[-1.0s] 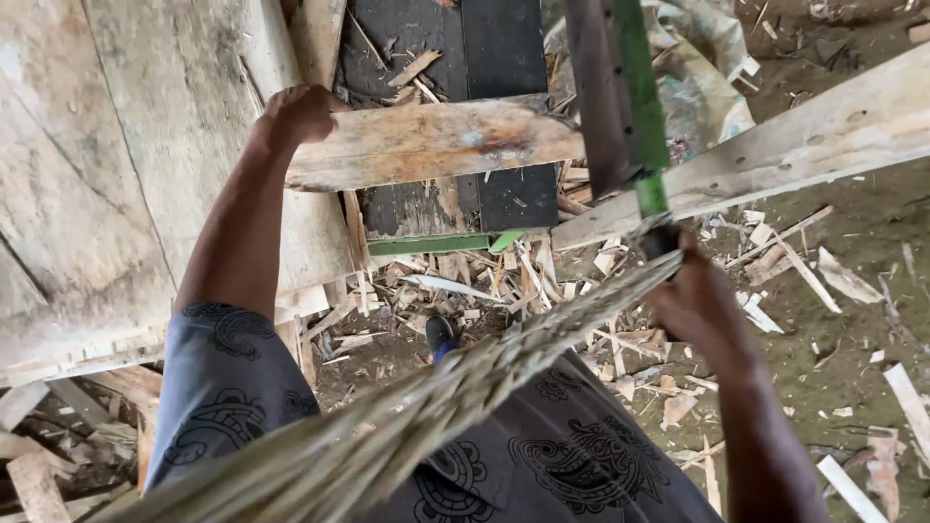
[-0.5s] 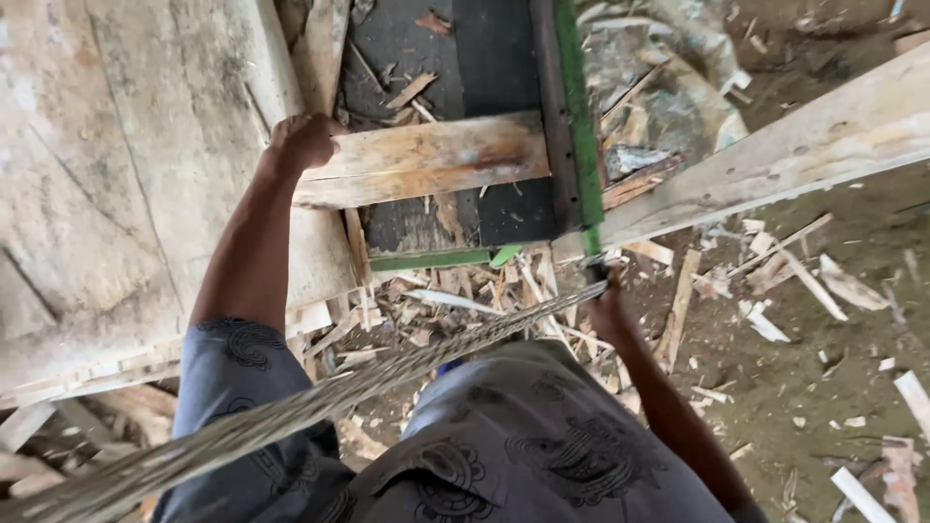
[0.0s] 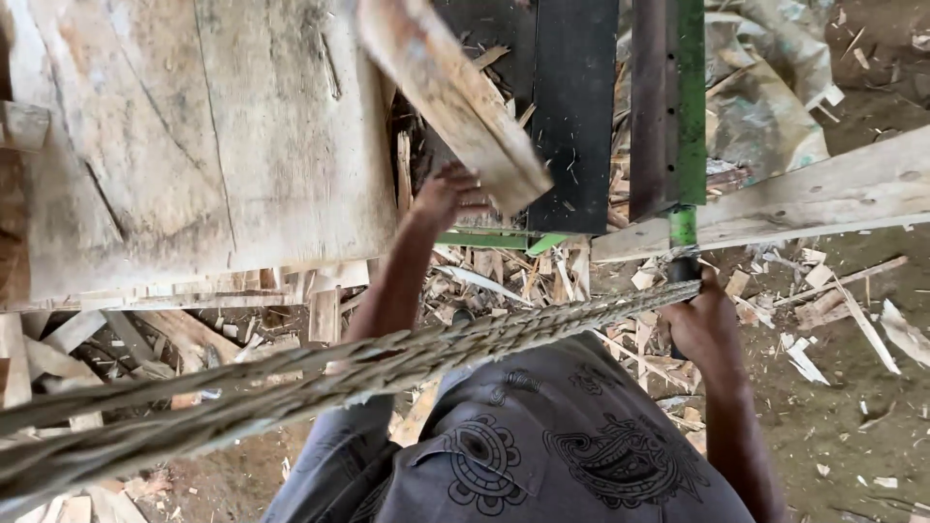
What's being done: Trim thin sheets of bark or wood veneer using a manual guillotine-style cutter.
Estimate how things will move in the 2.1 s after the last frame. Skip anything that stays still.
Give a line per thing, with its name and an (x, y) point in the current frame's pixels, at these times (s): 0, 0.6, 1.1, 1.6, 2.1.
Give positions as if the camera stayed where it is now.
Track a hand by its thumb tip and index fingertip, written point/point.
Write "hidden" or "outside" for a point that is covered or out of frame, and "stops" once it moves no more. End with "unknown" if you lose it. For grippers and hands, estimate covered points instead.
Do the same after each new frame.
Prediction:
narrow wood veneer strip: (453, 99) (440, 103) (377, 128) hidden hidden
green cutter blade lever: (670, 109) (661, 106) (643, 15) (629, 52) (646, 100)
left hand: (460, 166)/(464, 155) (450, 145)/(448, 139) (416, 182)/(418, 168) outside (337, 234)/(281, 233)
right hand: (669, 304)/(684, 269) (658, 301)/(674, 273) (636, 284)/(651, 277) (638, 276)/(653, 269) (641, 278)/(654, 276)

